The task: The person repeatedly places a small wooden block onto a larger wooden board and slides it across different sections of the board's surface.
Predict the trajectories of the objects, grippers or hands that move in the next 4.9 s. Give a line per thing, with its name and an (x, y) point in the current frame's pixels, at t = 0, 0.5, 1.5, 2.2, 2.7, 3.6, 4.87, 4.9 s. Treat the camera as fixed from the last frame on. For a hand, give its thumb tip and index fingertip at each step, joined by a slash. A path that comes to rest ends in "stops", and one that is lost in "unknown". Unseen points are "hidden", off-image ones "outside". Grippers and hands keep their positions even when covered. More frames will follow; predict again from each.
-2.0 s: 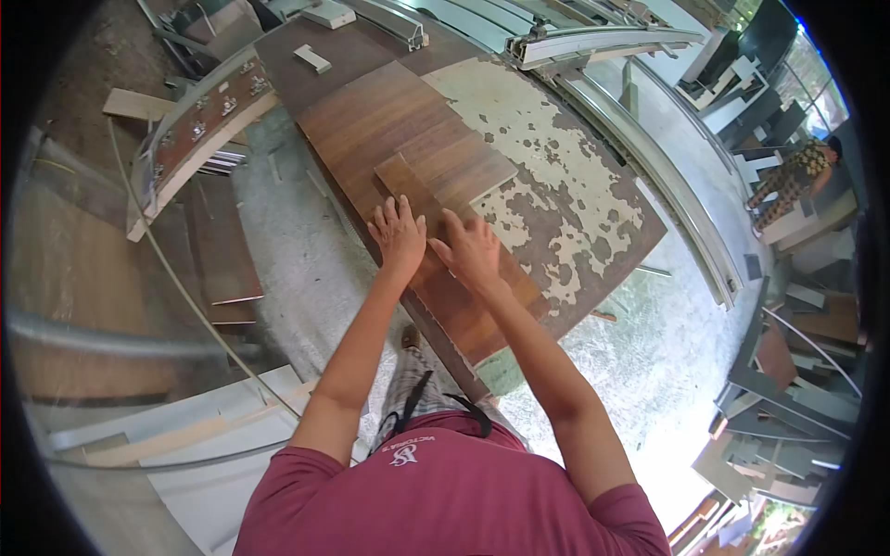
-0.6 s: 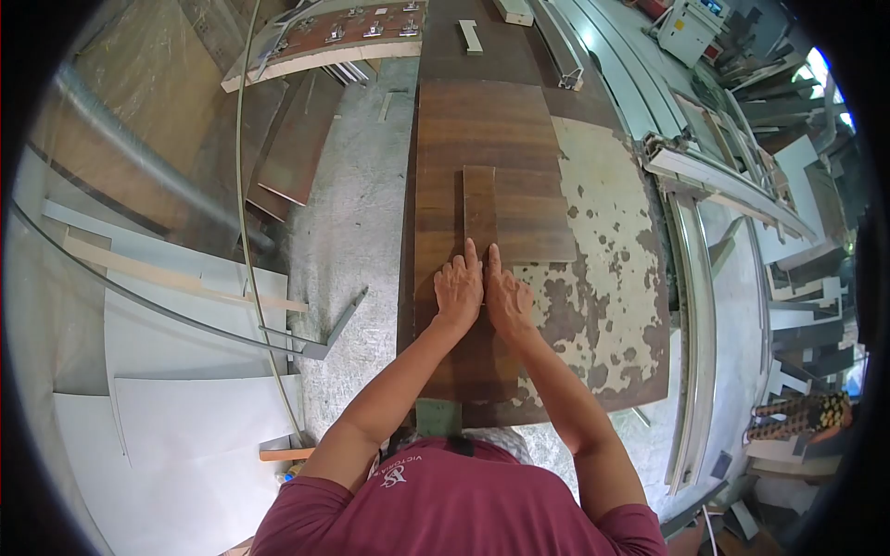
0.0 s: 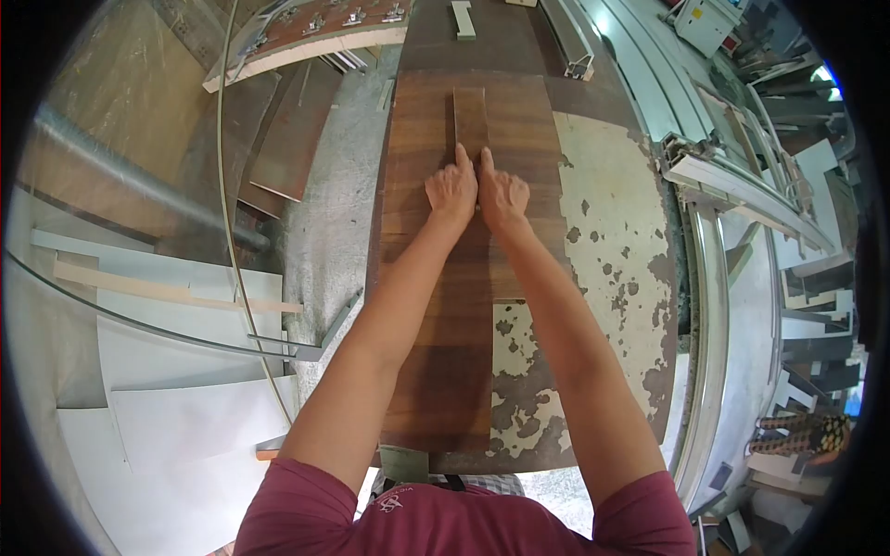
small brown wooden block: (471, 139) (474, 134) (489, 327) (507, 148) (501, 116) (504, 283) (512, 104) (512, 105)
left hand: (471, 166)/(458, 146) (473, 155)/(462, 139) (492, 364)/(480, 331) (506, 173)/(490, 153) (500, 135)/(486, 121) (500, 317)/(489, 285) (507, 121)/(496, 108) (506, 122)/(496, 109)
right hand: (485, 181)/(493, 152) (489, 163)/(491, 145) (506, 372)/(517, 336) (509, 175)/(519, 159) (510, 143)/(512, 126) (514, 324)/(526, 294) (516, 128)/(522, 125) (516, 129)/(522, 126)

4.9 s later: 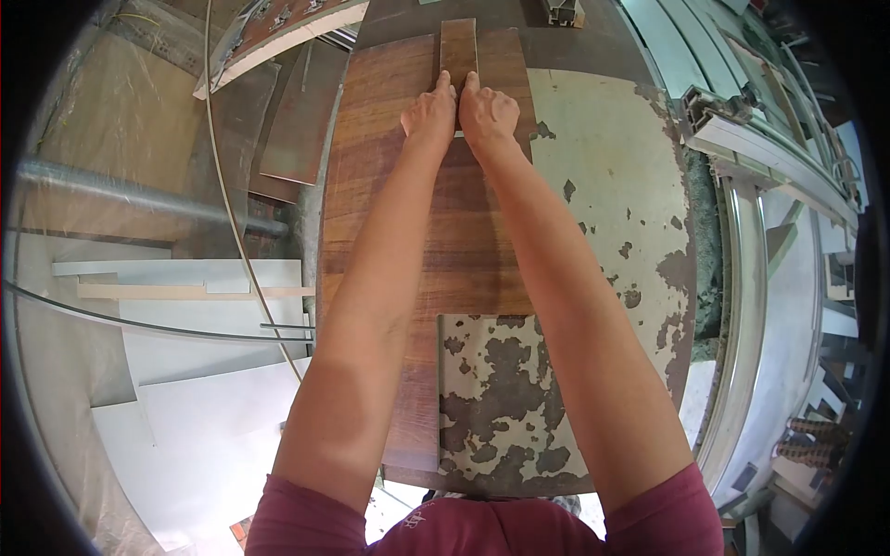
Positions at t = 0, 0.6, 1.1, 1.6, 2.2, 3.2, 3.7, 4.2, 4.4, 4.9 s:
small brown wooden block: (459, 69) (456, 192) (442, 295) (442, 262) (474, 103) (486, 219) (495, 283) (504, 226) (506, 175) (502, 73)
left hand: (451, 93)/(442, 78) (449, 227)/(437, 193) (438, 332)/(425, 296) (438, 304)/(427, 264) (468, 124)/(463, 110) (475, 254)/(463, 216) (478, 327)/(470, 284) (487, 274)/(479, 231) (492, 218)/(483, 179) (497, 92)/(489, 86)
right hand: (467, 98)/(478, 93) (468, 236)/(484, 205) (465, 348)/(473, 312) (468, 319)/(473, 276) (495, 127)/(497, 113) (511, 268)/(512, 229) (520, 337)/(523, 300) (529, 283)/(531, 242) (533, 224)/(532, 188) (522, 98)/(521, 81)

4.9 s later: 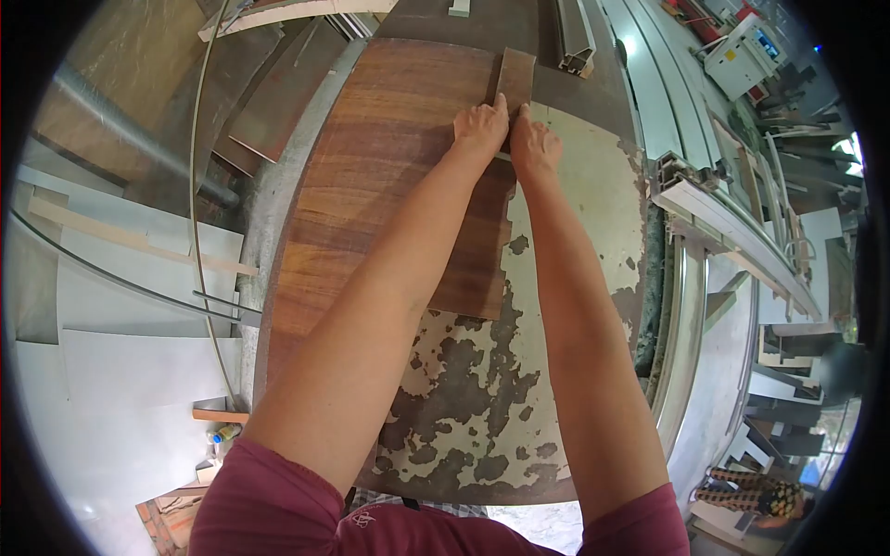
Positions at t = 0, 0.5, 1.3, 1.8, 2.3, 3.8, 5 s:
small brown wooden block: (513, 97) (508, 117) (440, 295) (452, 233) (483, 109) (355, 343) (432, 151)
left hand: (504, 113)/(497, 106) (487, 141)/(486, 118) (413, 332)/(418, 290) (422, 276)/(423, 234) (464, 133)/(463, 112) (342, 365)/(341, 332) (403, 183)/(410, 149)
right hand: (524, 124)/(526, 110) (517, 156)/(523, 133) (451, 351)/(465, 316) (458, 287)/(473, 252) (493, 145)/(501, 124) (358, 395)/(376, 366) (428, 206)/(454, 166)

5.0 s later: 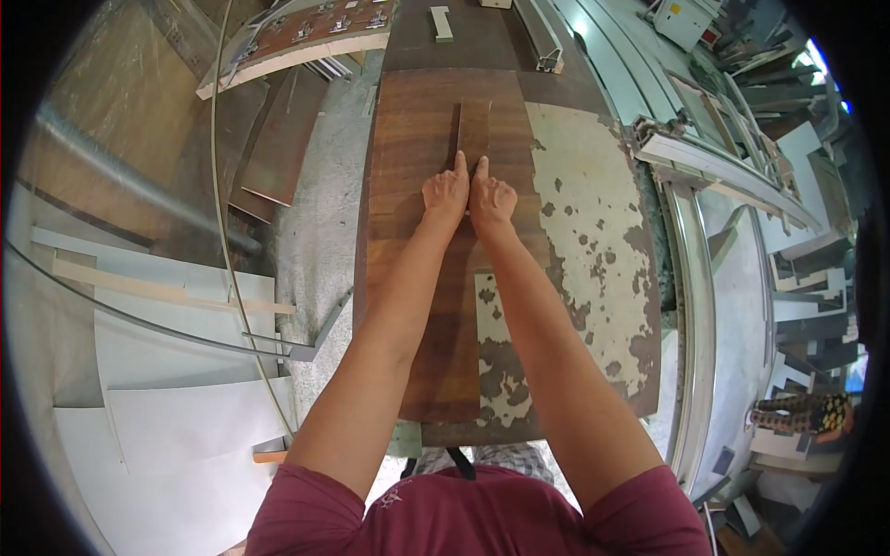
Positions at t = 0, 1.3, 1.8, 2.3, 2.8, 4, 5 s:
small brown wooden block: (473, 150) (464, 235) (450, 358) (442, 345) (446, 254) (450, 108) (438, 329)
left hand: (456, 178)/(455, 152) (451, 268)/(443, 240) (442, 385)/(432, 357) (430, 379)/(422, 348) (432, 293)/(425, 259) (439, 128)/(433, 112) (429, 362)/(417, 334)
right hand: (479, 191)/(491, 159) (476, 283)/(483, 249) (467, 396)/(471, 368) (464, 389)/(463, 357) (464, 307)/(468, 267) (460, 131)/(464, 114) (456, 374)/(460, 342)

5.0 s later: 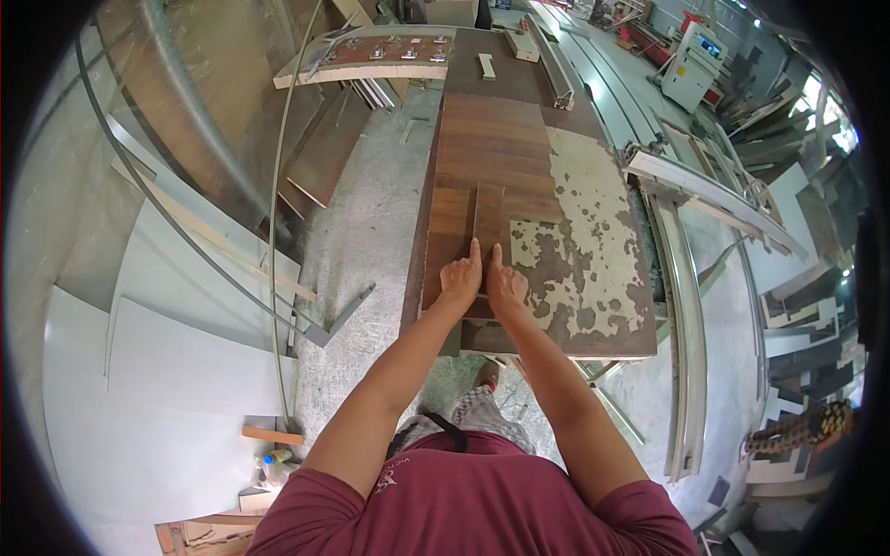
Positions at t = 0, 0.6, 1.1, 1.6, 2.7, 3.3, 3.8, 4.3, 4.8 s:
small brown wooden block: (488, 234) (471, 253) (475, 187) (482, 119) (479, 194) (456, 270) (455, 225) (466, 148) (474, 106)
left hand: (478, 261)/(471, 239) (462, 281)/(456, 258) (465, 207)/(460, 192) (479, 130)/(471, 123) (476, 215)/(467, 198) (450, 305)/(442, 280) (450, 252)/(440, 230) (457, 168)/(452, 151) (466, 118)/(463, 109)
right hand: (497, 273)/(502, 247) (483, 291)/(486, 263) (484, 221)/(487, 197) (486, 136)/(490, 126) (488, 224)/(494, 207) (462, 310)/(470, 288) (463, 257)/(469, 236) (477, 171)/(477, 156) (481, 120)/(484, 113)

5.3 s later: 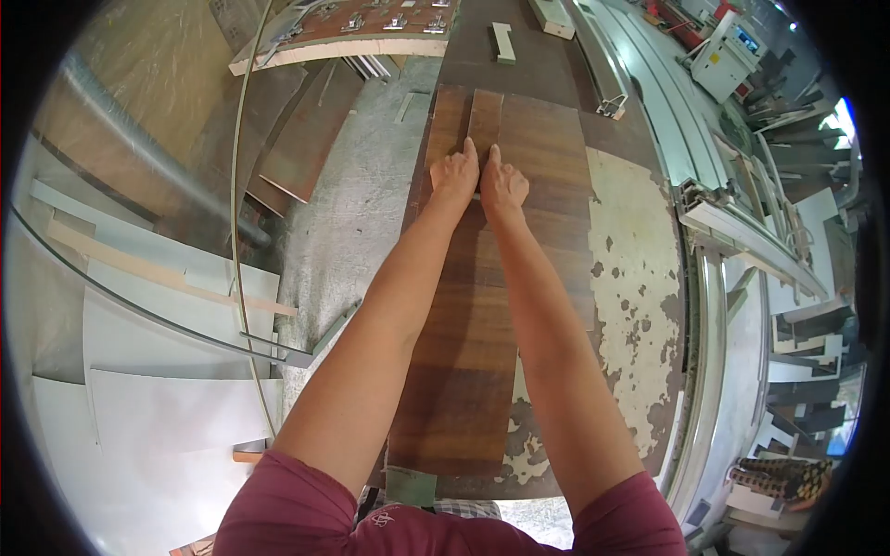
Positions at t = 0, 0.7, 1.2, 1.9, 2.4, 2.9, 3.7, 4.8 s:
small brown wooden block: (484, 136) (451, 340) (421, 435) (408, 404) (421, 313) (446, 180) (466, 135) (452, 416)
left hand: (467, 160)/(463, 139) (433, 372)/(431, 335) (403, 456)/(400, 426) (392, 437)/(388, 405) (406, 355)/(400, 316) (432, 216)/(427, 186) (455, 156)/(447, 141) (430, 445)/(430, 415)
right hand: (494, 169)/(500, 149) (460, 386)/(472, 356) (429, 469)/(440, 445) (425, 445)/(428, 417) (441, 369)/(443, 333) (464, 222)/(468, 194) (479, 166)/(481, 145) (468, 454)/(476, 429)

